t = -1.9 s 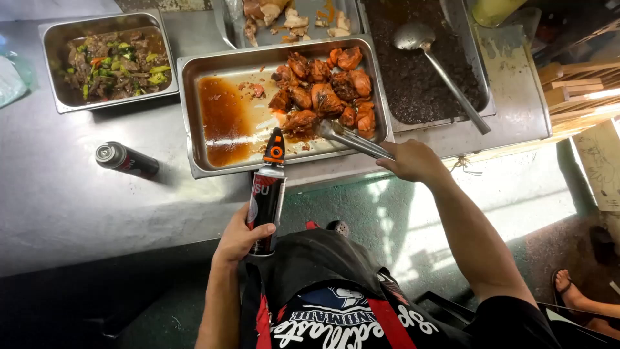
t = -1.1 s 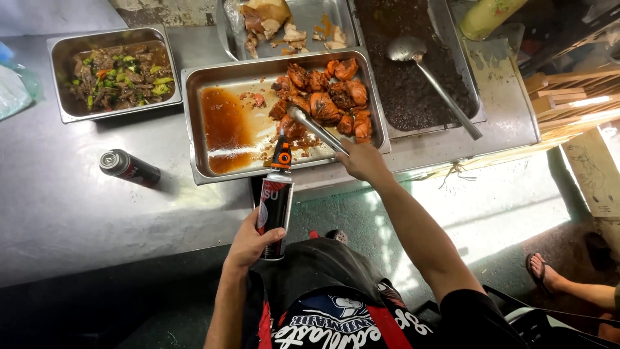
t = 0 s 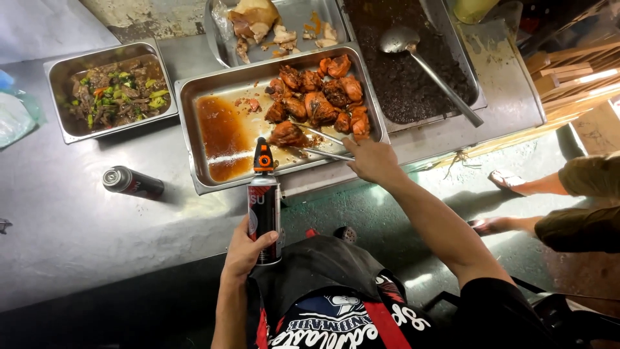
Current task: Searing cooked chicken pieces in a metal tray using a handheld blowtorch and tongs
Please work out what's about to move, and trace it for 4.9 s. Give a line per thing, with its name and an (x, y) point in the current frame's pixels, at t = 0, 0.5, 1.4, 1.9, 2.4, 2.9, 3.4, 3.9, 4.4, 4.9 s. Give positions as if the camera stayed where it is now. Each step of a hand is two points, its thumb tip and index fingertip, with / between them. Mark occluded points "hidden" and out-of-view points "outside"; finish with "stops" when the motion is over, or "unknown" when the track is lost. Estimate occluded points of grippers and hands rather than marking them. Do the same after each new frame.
butane blowtorch with orange nozzle: (263, 208) (263, 209) hidden hidden (256, 202) (292, 210) (294, 212) (287, 195) (300, 202) (295, 217)
metal tongs: (329, 146) (341, 145) (380, 164) (371, 177) (377, 182) (394, 184) (400, 179) (405, 184) (404, 187) (397, 183)
right hand: (348, 164)/(342, 141) (363, 158)/(354, 150) (370, 179)/(365, 187) (373, 193)/(362, 202) (379, 196)/(369, 206) (403, 199)/(389, 207) (410, 195)/(396, 204) (415, 201)/(401, 209) (415, 202)/(401, 211) (407, 197)/(393, 206)

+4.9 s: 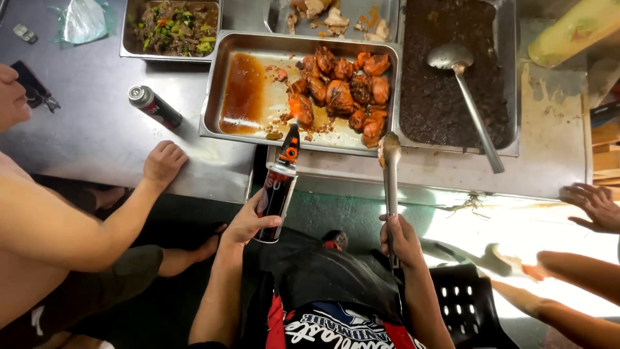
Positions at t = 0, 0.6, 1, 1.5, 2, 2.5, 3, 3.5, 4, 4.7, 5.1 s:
butane blowtorch with orange nozzle: (278, 190) (266, 190) (256, 178) (251, 182) (259, 181) (271, 174) (302, 160) (301, 171) (283, 184) (273, 163) (258, 187)
metal tongs: (391, 198) (370, 196) (355, 201) (343, 201) (349, 198) (356, 197) (366, 198) (358, 196) (355, 193) (351, 191) (352, 198)
left hand: (284, 223)/(279, 190) (261, 222)/(262, 184) (253, 208)/(255, 172) (242, 211)/(248, 175) (253, 210)/(257, 174) (270, 207)/(269, 173) (310, 188)/(298, 161) (307, 202)/(297, 172) (284, 216)/(280, 183) (273, 194)/(271, 163) (252, 217)/(261, 187)
right hand: (394, 215)/(379, 220) (369, 213)/(355, 216) (353, 216)/(339, 217) (341, 217)/(328, 218) (345, 216)/(333, 216) (354, 214)/(342, 215) (364, 216)/(351, 217) (356, 215)/(343, 216) (352, 211)/(340, 214) (348, 210)/(338, 213) (348, 214)/(338, 216)

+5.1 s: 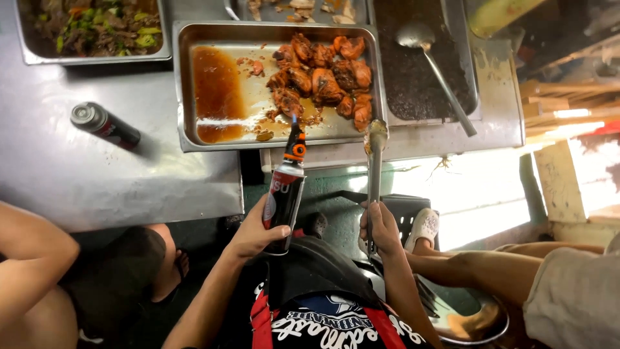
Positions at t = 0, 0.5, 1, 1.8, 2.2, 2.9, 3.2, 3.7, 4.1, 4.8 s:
butane blowtorch with orange nozzle: (285, 197) (320, 186) (303, 185) (270, 191) (269, 193) (273, 196) (274, 193) (273, 195) (276, 196) (281, 195)
metal tongs: (374, 186) (391, 191) (374, 146) (353, 137) (338, 127) (363, 154) (360, 167) (357, 158) stops
small glazed chicken piece: (345, 107) (345, 107) (345, 107) (345, 107) (302, 118) (302, 108) stops
left hand: (290, 230)/(284, 195) (320, 218)/(323, 191) (302, 213)/(306, 193) (277, 221)/(278, 197) (275, 224)/(276, 199) (278, 225)/(279, 203) (279, 222)/(279, 201) (277, 225)/(279, 199) (277, 224)/(279, 197) (285, 227)/(286, 193)
right hand: (376, 202)/(362, 206) (388, 207)/(379, 210) (379, 169)/(392, 166) (367, 157)/(376, 150) (352, 145)/(361, 135) (362, 180)/(365, 184) (359, 186)/(356, 192) (361, 182)/(366, 175) stops

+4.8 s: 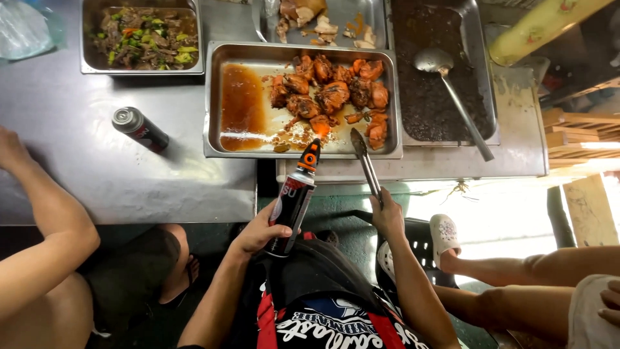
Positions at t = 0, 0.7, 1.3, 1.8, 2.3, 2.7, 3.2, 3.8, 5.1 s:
butane blowtorch with orange nozzle: (293, 205) (292, 204) (290, 198) (291, 202) (289, 202) (291, 203) (294, 199) (291, 198) (285, 193)
metal tongs: (369, 172) (369, 172) (368, 172) (369, 171) (369, 171) (368, 172) (372, 173) (368, 171) (387, 162)
left hand: (294, 236)/(297, 204) (294, 238)/(298, 207) (292, 229)/(295, 201) (294, 234)/(298, 203) (289, 235)/(293, 207) (291, 236)/(296, 207) (302, 232)/(295, 195) (289, 228)/(293, 204) (294, 224)/(283, 190)
right hand: (369, 198)/(376, 190) (370, 198)/(377, 191) (369, 198)/(376, 190) (368, 197)/(374, 191) (367, 198)/(373, 191) (367, 197)/(373, 191) (369, 199)/(376, 191) (371, 199)/(373, 201) (392, 193)/(404, 181)

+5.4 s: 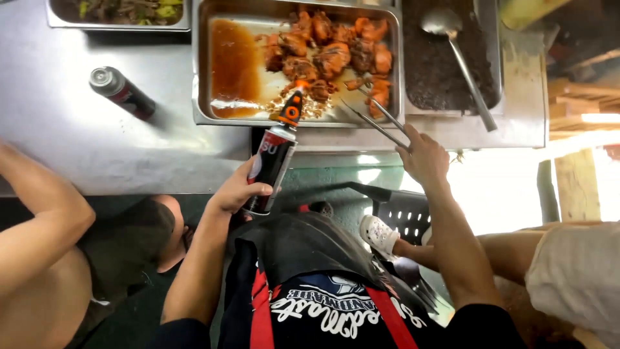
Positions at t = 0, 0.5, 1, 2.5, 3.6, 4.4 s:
butane blowtorch with orange nozzle: (272, 161) (272, 167) (271, 169) (282, 168) (287, 166) (288, 158)
metal tongs: (385, 128) (348, 101) (356, 103) (383, 110) (397, 144) (399, 147)
left hand: (280, 195)/(280, 160) (277, 202)/(279, 171) (278, 204)/(278, 173) (286, 203)/(288, 173) (285, 197)/(289, 172) (301, 193)/(292, 158)
right hand: (398, 149)/(404, 131) (376, 121)/(370, 103) (379, 125)/(376, 107) (393, 126)/(394, 123) (394, 164)/(393, 166) (392, 167)/(387, 168)

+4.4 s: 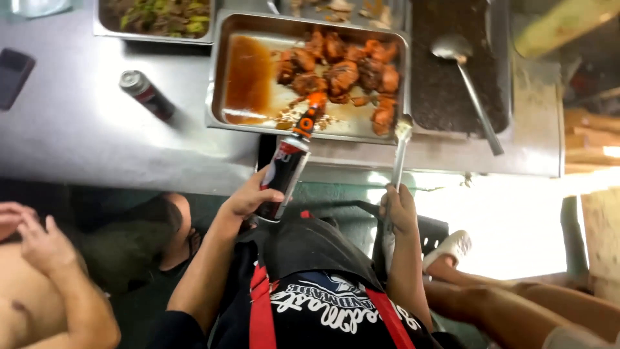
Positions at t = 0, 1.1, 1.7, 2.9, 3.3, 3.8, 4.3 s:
butane blowtorch with orange nozzle: (286, 169) (299, 166) (287, 165) (291, 169) (290, 174) (294, 168) (299, 166)
metal tongs: (398, 168) (388, 128) (364, 136) (381, 167) (373, 172) (375, 167) (370, 164)
orange glazed chicken piece: (384, 116) (370, 104) (337, 99) stops
left hand: (294, 203)/(291, 170) (295, 199)/(305, 170) (286, 198)/(293, 172) (287, 193)/(297, 177) (290, 197)/(296, 175) (299, 196)/(300, 173) (304, 194)/(304, 170)
right hand: (391, 187)/(386, 188) (394, 153)/(409, 149) (373, 157)/(384, 150) (377, 188)/(374, 192) (368, 194)/(370, 197) (372, 189)/(369, 193) (369, 191)/(366, 199)

